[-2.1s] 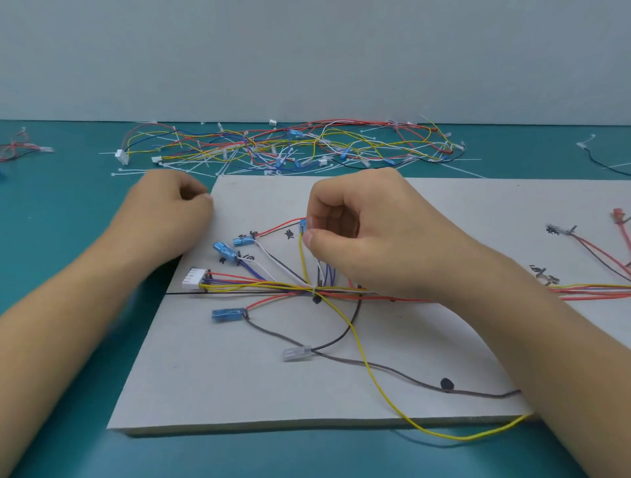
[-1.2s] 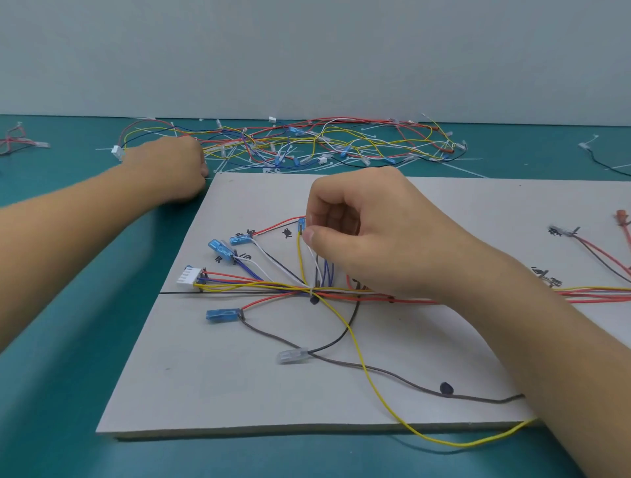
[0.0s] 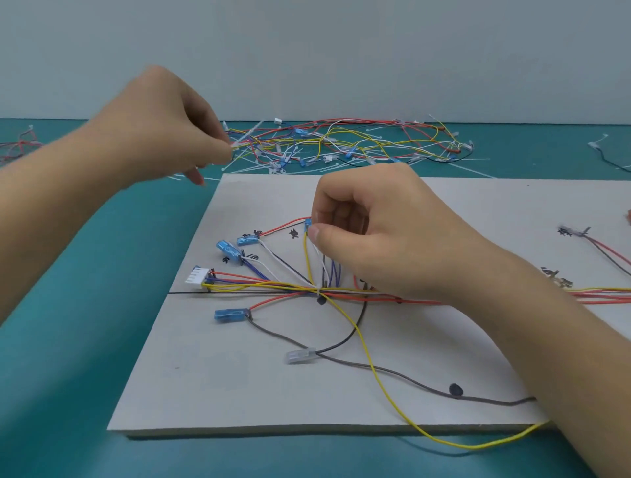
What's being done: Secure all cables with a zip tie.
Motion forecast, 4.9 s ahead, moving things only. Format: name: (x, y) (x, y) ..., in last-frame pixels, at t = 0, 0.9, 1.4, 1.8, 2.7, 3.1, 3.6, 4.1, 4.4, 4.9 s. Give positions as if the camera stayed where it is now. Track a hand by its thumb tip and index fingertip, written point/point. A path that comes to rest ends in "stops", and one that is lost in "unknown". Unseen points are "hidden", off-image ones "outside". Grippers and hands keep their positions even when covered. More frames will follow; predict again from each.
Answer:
white zip tie: (245, 137) (308, 240) (345, 266) (378, 290) (356, 283) (352, 260) (399, 205) (436, 227) (431, 255) (404, 279)
left hand: (218, 153)/(226, 153) (307, 222)/(317, 222) (319, 225)/(329, 229) (340, 238)/(340, 232) (353, 244)/(350, 259) (353, 232)/(344, 255) (337, 232)/(345, 236) (340, 251)/(349, 258) (336, 253)/(347, 258) (344, 261)/(355, 260)
right hand: (320, 229)/(330, 238) (363, 173)/(335, 192) (342, 242)/(355, 242) (345, 265)/(355, 251) (351, 269)/(342, 205) (363, 223)/(353, 212) (423, 195)/(416, 185) (463, 208)/(442, 200) (474, 216)/(447, 205) (440, 266)/(424, 267)

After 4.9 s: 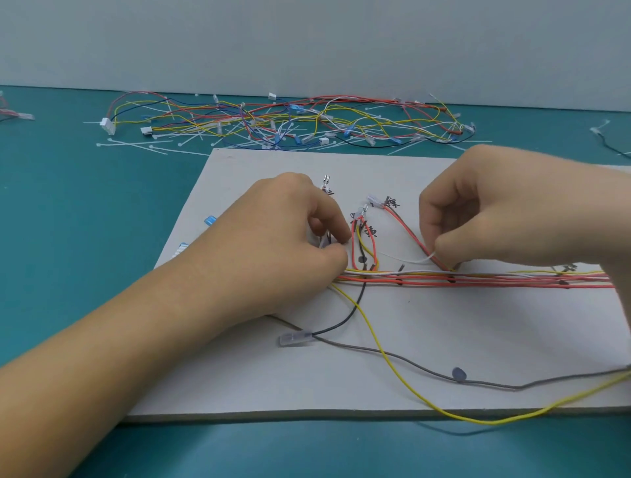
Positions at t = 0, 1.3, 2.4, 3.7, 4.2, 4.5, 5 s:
white zip tie: (406, 260) (403, 242) (389, 256) (384, 252) (378, 240) (377, 238) (373, 234)
left hand: (343, 240)/(354, 240) (352, 248)/(351, 250) (370, 245)/(360, 252) (360, 241)/(368, 239) (359, 242)/(367, 243) (361, 242)/(369, 244) (359, 235)/(368, 226)
right hand: (444, 247)/(427, 248) (431, 224)/(422, 230) (412, 249)/(410, 254) (390, 237)/(394, 241) (387, 233)/(392, 237) (383, 233)/(390, 238) (375, 230)/(389, 241)

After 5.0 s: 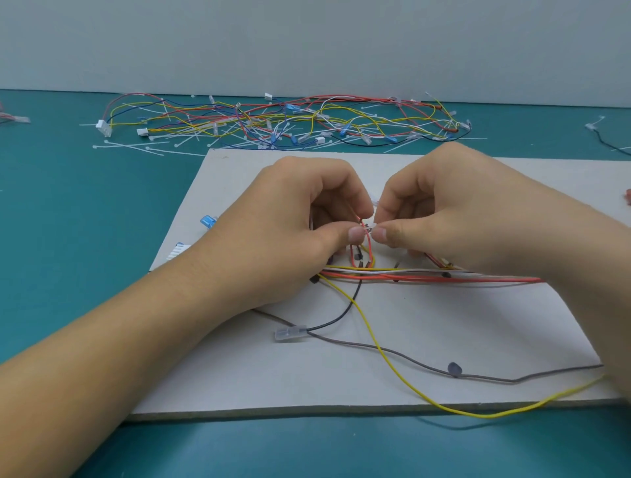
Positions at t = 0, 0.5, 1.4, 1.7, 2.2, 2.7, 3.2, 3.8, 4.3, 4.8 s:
white zip tie: (369, 232) (364, 229) (372, 230) (372, 233) (374, 221) (377, 222) (376, 219) (376, 222) (378, 224) (374, 236)
left hand: (354, 233)/(364, 223) (349, 232)/(363, 225) (363, 224)/(367, 230) (360, 228)/(363, 237) (355, 229)/(358, 238) (356, 231)/(364, 237) (359, 235)/(360, 247) (357, 242)/(361, 245) (359, 246)/(360, 251) (360, 245)/(364, 236)
right hand: (370, 228)/(385, 238) (368, 232)/(382, 242) (382, 219)/(373, 237) (380, 218)/(373, 236) (393, 190)/(384, 213) (398, 181)/(402, 205) (400, 178)/(404, 202) (401, 187)/(416, 202) (414, 186)/(430, 200) (404, 196)/(425, 212)

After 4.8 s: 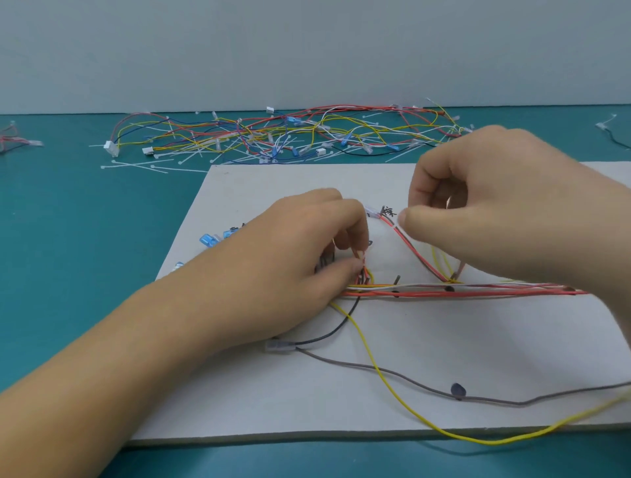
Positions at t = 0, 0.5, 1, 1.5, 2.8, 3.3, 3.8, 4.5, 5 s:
left hand: (358, 260)/(362, 252) (372, 286)/(367, 285) (348, 283)/(342, 286) (336, 283)/(307, 285) (422, 389)/(426, 383) (370, 411)/(395, 377) (394, 347)/(373, 328) (355, 246)/(338, 266) (311, 160)/(309, 172)
right hand: (399, 212)/(423, 226) (397, 279)/(406, 286) (369, 273)/(396, 274) (397, 319)/(404, 295) (403, 309)/(402, 310) (400, 315)/(406, 284) (365, 288)/(364, 282) (366, 287)/(394, 285) (372, 284)/(390, 284)

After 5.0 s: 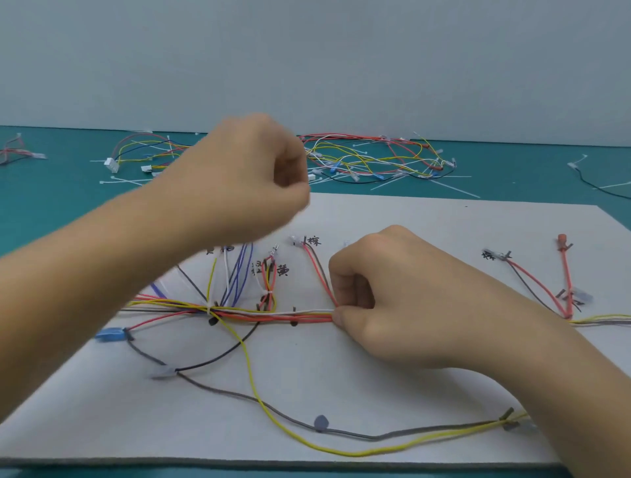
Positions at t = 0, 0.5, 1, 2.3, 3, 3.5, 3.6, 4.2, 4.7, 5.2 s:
white zip tie: hidden hidden (264, 177) (358, 298) (331, 266) (313, 274) (308, 292) (316, 286) (334, 250) (309, 289)
left hand: (295, 190)/(294, 200) (258, 185)/(269, 180) (257, 178)/(256, 183) (320, 260)/(307, 233) (333, 274)/(329, 255) (318, 278)/(306, 265) (313, 294)/(304, 283) (299, 293)/(286, 287) (285, 313)/(287, 305) (298, 334)/(299, 319)
right hand: (344, 307)/(359, 308) (343, 305)/(358, 307) (340, 305)/(358, 306) (337, 271)/(333, 270) (337, 248)/(339, 242) (327, 243)/(323, 237) (323, 249)/(323, 247) (326, 257)/(327, 255) (346, 228)/(344, 225) (323, 268)/(320, 270)

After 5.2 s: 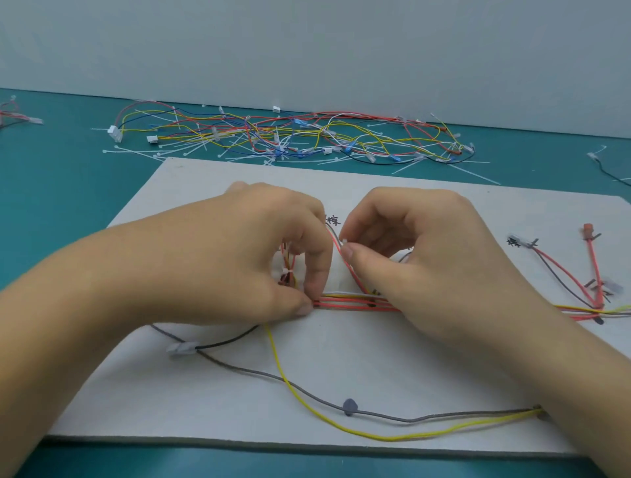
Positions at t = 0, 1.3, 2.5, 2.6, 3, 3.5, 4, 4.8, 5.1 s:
white zip tie: (335, 268) (353, 292) (323, 281) (323, 282) (323, 282) (323, 286) (326, 283) (331, 283) (333, 290)
left hand: (328, 315)/(326, 299) (359, 276)/(351, 280) (339, 260)/(345, 247) (340, 258)/(344, 248) (341, 260)/(349, 247) (343, 261)/(349, 248) (347, 263)/(346, 249) (344, 271)/(351, 248) (346, 276)/(353, 252)
right hand: (350, 247)/(348, 248) (349, 276)/(352, 279) (342, 273)/(349, 275) (343, 273)/(351, 276) (345, 272)/(350, 274) (343, 278)/(350, 278) (355, 280)/(353, 284) (346, 278)/(354, 280) (351, 286)/(351, 290)

